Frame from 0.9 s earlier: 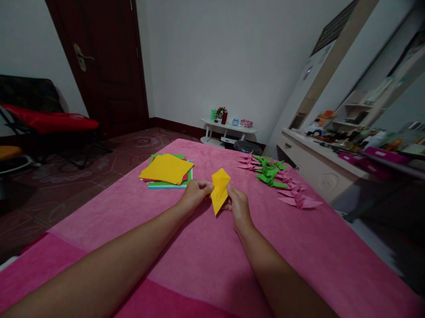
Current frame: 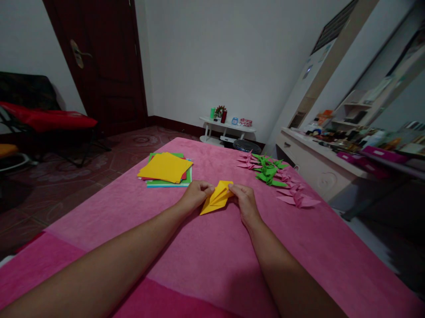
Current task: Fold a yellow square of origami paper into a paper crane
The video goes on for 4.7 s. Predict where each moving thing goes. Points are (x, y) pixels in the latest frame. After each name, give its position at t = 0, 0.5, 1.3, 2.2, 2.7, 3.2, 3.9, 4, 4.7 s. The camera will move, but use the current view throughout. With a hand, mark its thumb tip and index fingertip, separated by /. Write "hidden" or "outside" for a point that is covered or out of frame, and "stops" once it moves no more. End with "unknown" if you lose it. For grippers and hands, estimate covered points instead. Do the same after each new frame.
folded yellow origami paper: (218, 197) (218, 193) (220, 191) (222, 188) (219, 192) (218, 205) stops
left hand: (219, 189)/(215, 197) (223, 196)/(220, 183) (221, 191)/(217, 181) (216, 188)/(215, 177) (219, 195)/(214, 173) (214, 200)/(220, 189) (214, 199)/(215, 198) (212, 199)/(214, 198) (213, 211)/(220, 202)
right hand: (229, 186)/(227, 193) (226, 195)/(222, 189) (233, 187)/(233, 175) (230, 185)/(236, 178) (227, 191)/(230, 177) (224, 201)/(227, 197) (222, 206)/(220, 194) (222, 205)/(220, 195) (224, 210)/(217, 200)

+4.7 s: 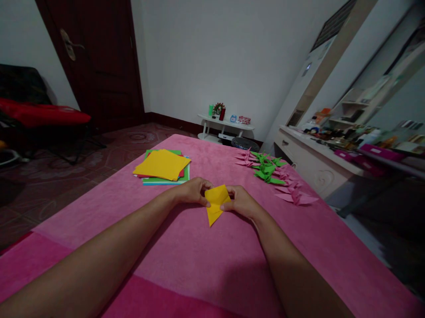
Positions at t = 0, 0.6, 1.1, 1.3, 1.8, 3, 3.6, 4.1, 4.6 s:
left hand: (211, 209)/(218, 199) (211, 204)/(211, 200) (212, 202)/(213, 204) (211, 203)/(211, 204) (211, 203)/(209, 204) (213, 205)/(212, 204) (212, 203)/(214, 203) (206, 202)/(212, 199) (206, 203)/(212, 199)
right hand: (222, 208)/(215, 197) (222, 208)/(215, 200) (225, 205)/(218, 207) (227, 207)/(221, 209) (230, 207)/(226, 206) (230, 206)/(225, 203) (221, 207)/(220, 202) stops

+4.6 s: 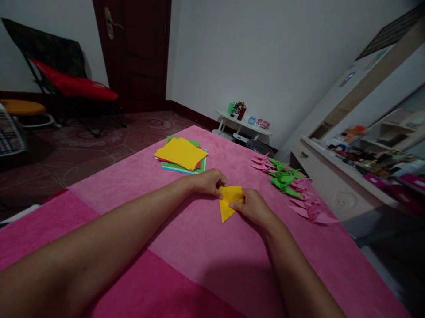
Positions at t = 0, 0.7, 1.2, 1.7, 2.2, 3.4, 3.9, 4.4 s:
folded yellow origami paper: (229, 201) (228, 202) (227, 205) (226, 204) (229, 201) (231, 203) (233, 199) (240, 189)
left hand: (220, 199)/(227, 197) (219, 197)/(221, 198) (222, 203)/(220, 204) (218, 204)/(219, 207) (221, 210)/(220, 211) (223, 218)/(219, 213) (221, 216)/(222, 213) (249, 182)/(240, 185)
right hand: (232, 205)/(230, 200) (234, 205)/(232, 202) (234, 213)/(229, 209) (231, 216)/(228, 210) (233, 217)/(228, 210) (232, 221)/(229, 224) (232, 216)/(230, 217) (245, 185)/(242, 193)

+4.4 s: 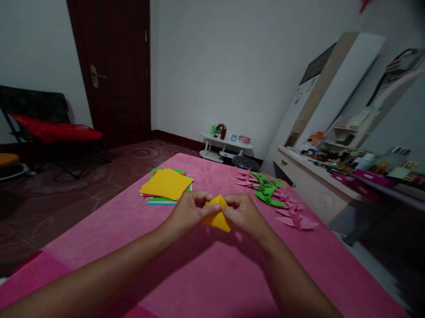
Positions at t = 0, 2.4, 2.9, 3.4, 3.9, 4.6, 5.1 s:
folded yellow origami paper: (218, 214) (220, 219) (220, 220) (218, 219) (215, 217) (213, 250) (214, 249)
left hand: (223, 206)/(218, 210) (218, 220)/(222, 198) (215, 218)/(221, 197) (210, 218)/(217, 197) (210, 229)/(212, 224) (208, 263)/(204, 264) (211, 266)/(207, 266)
right hand: (223, 208)/(222, 217) (221, 209)/(220, 210) (226, 214)/(219, 198) (228, 225)/(220, 198) (222, 227)/(220, 226) (215, 260)/(213, 263) (216, 263)/(215, 269)

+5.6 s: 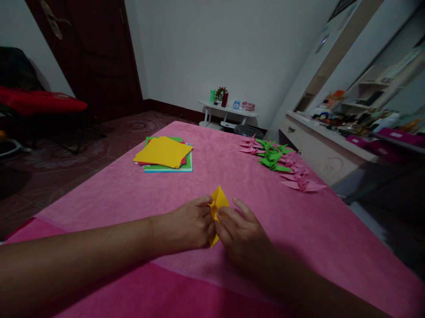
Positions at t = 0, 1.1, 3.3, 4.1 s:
folded yellow origami paper: (218, 210) (218, 215) (214, 198) (221, 191)
left hand: (215, 228)/(211, 226) (211, 235)/(207, 231) (211, 192)/(211, 195) (217, 177)/(216, 194)

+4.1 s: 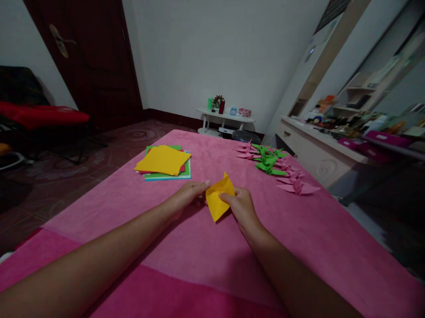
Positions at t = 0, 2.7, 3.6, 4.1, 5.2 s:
folded yellow origami paper: (218, 197) (222, 203) (220, 209) (220, 211) (222, 216)
left hand: (214, 184)/(213, 199) (222, 191)/(221, 201) (225, 192)/(220, 204) (222, 194)/(225, 199) (226, 198)/(230, 202)

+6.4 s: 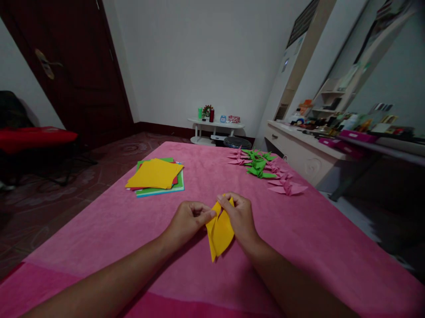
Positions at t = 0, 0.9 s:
folded yellow origami paper: (220, 230) (206, 196)
left hand: (217, 211)/(215, 220) (205, 199)/(195, 192)
right hand: (221, 197)/(223, 204) (213, 207)/(216, 195)

